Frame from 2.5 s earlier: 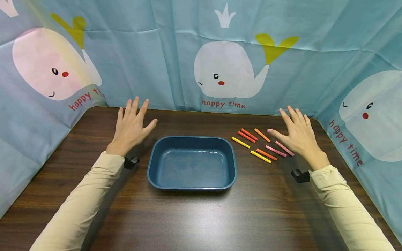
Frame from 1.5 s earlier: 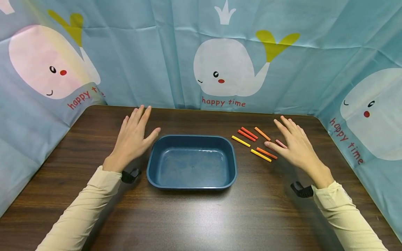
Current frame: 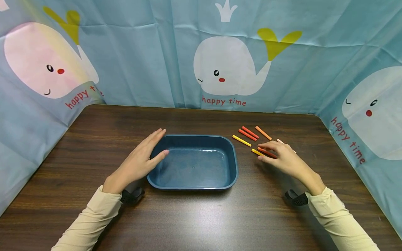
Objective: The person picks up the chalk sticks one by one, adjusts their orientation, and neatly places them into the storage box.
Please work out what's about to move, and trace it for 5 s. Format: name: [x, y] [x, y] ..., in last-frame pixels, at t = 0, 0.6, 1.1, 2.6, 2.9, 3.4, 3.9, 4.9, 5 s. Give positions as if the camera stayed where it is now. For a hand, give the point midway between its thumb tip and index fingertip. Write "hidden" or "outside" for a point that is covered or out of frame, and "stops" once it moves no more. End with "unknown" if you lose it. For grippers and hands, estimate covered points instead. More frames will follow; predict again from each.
yellow chalk stick: [261, 154] [261, 154] [259, 155] [248, 145] [243, 143] [230, 143] [216, 146] [192, 152] [190, 152]
right hand: [256, 153] [255, 155] [255, 156] [242, 143] [238, 139] [223, 139] [211, 140] [185, 147] [183, 147]

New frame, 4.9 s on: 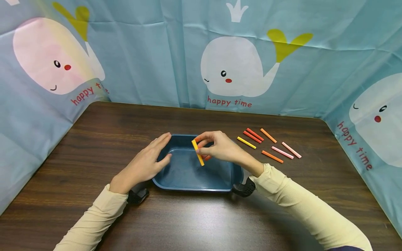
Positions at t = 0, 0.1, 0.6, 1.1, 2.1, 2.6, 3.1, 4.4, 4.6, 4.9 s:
yellow chalk stick: [198, 153] [196, 153] [191, 151] [184, 157] [177, 161] [171, 164] stops
right hand: [191, 147] [189, 148] [184, 147] [178, 152] [171, 156] [172, 155] [175, 152] [208, 141] [216, 138] [225, 136]

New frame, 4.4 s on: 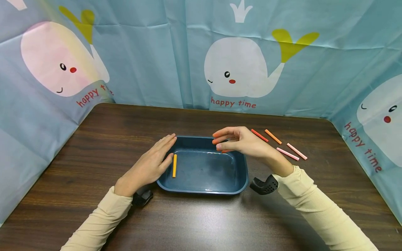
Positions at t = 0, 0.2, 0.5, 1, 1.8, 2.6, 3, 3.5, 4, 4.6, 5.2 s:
yellow chalk stick: [251, 144] [251, 144] [251, 144] [251, 144] [251, 144] [251, 144] [251, 144] [251, 143] [252, 141] [248, 140] [234, 141]
right hand: [211, 142] [220, 139] [229, 137] [236, 136] [242, 138] [244, 141] [245, 144] [246, 141] [248, 138] [242, 137] [228, 135]

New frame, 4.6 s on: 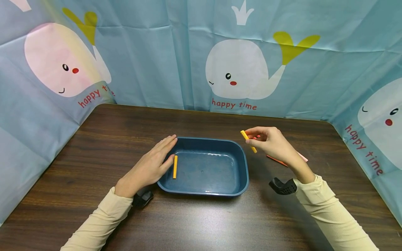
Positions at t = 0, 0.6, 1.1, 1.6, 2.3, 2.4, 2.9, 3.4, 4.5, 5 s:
yellow chalk stick: [249, 142] [235, 142] [225, 143] [214, 142] [200, 146] [199, 146] [191, 153] [188, 158] [182, 166] [178, 167]
right hand: [242, 138] [229, 136] [218, 138] [208, 137] [193, 141] [192, 141] [184, 149] [181, 154] [177, 161] [180, 157]

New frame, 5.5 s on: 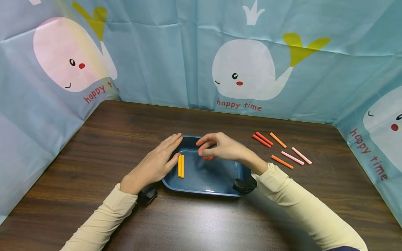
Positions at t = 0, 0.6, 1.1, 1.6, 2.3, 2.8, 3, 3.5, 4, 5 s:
right hand: [194, 150] [211, 143] [231, 140] [249, 142] [261, 150] [266, 155] [267, 156] [272, 157] [275, 161] [269, 158]

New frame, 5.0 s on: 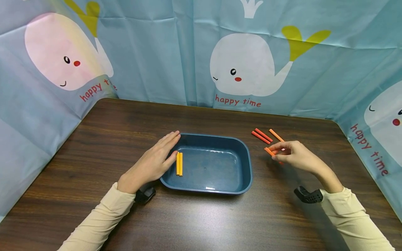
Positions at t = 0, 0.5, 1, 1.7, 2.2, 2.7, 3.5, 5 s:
dark orange chalk stick: [274, 156] [270, 153] [263, 149] [244, 146] [232, 147] [221, 146] [204, 146] [188, 160]
right hand: [268, 155] [264, 150] [258, 146] [238, 141] [226, 142] [215, 141] [198, 143] [183, 155]

